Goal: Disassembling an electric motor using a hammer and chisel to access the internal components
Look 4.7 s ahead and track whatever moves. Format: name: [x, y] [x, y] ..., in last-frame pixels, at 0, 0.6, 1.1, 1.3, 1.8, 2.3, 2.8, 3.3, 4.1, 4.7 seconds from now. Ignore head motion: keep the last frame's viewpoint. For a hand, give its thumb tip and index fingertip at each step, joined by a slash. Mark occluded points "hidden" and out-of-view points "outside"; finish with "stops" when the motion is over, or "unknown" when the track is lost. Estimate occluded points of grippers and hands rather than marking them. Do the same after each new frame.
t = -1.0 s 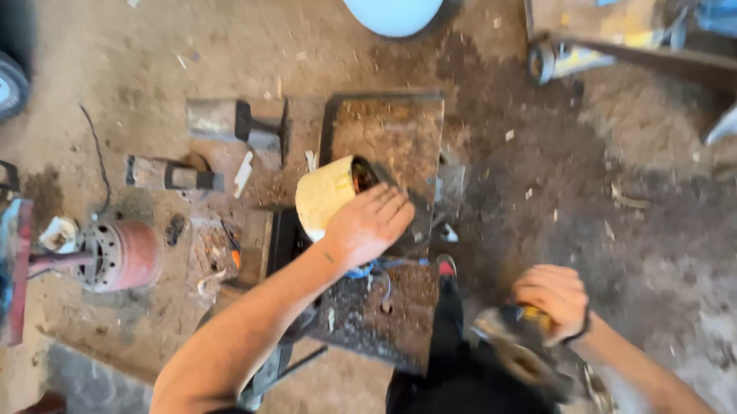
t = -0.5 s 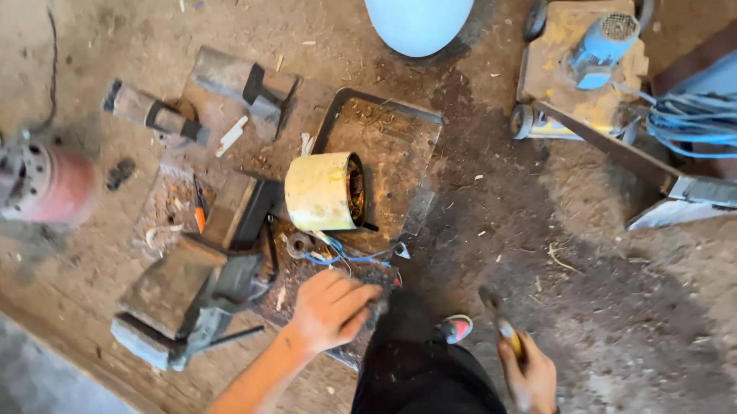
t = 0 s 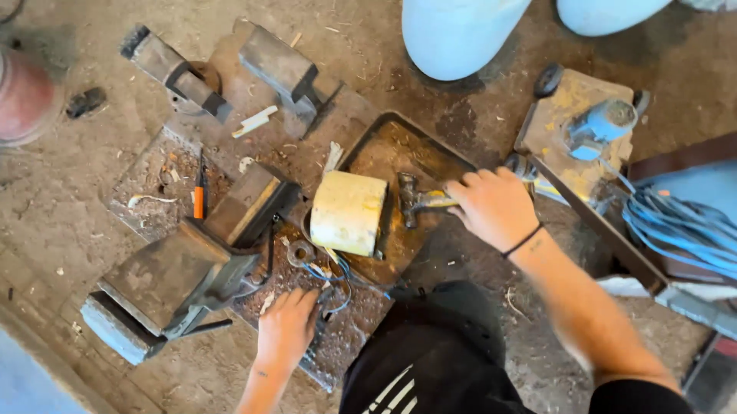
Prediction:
cream cylindrical motor stator with copper windings and wires: [349, 213] [359, 210] [383, 223] [429, 222] [471, 242] [463, 229] [456, 230] [440, 235] [401, 281] outside
hammer with worn yellow handle: [435, 199] [458, 129] [458, 129] [458, 129] [458, 129] [458, 129] [458, 129] [458, 129] [458, 129] hidden
thin steel chisel: [318, 334] [312, 319] stops
left hand: [318, 312]/[316, 299] [393, 224]/[317, 210] [359, 261]/[311, 243] [415, 274]/[357, 219] [498, 366]/[427, 229] [503, 373]/[417, 219] [485, 368]/[403, 221] [447, 370]/[380, 231] [363, 394]/[331, 333] outside
right hand: [450, 210]/[454, 196] [399, 196]/[388, 178] [442, 217]/[372, 166] [438, 195]/[417, 162] [451, 193]/[429, 183] [412, 174]/[396, 175] [408, 174]/[389, 182] [401, 168]/[377, 176] [437, 248]/[389, 227] outside

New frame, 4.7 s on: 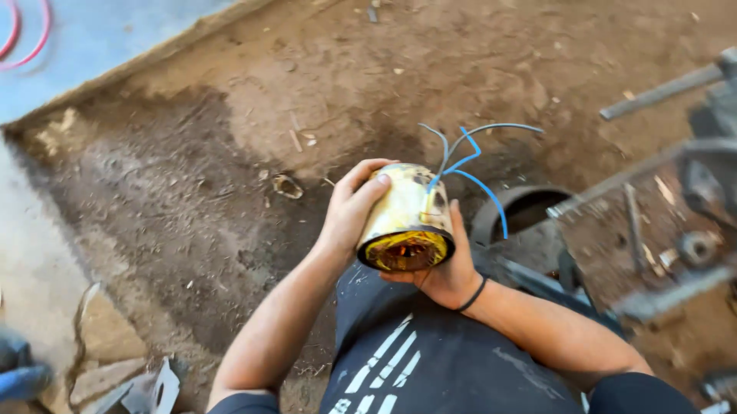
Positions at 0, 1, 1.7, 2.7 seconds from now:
cream cylindrical motor stator with copper windings and wires: [405, 219] outside outside outside
left hand: [389, 185]/[398, 165] outside outside outside
right hand: [462, 197]/[389, 228] outside/[18, 51] outside outside

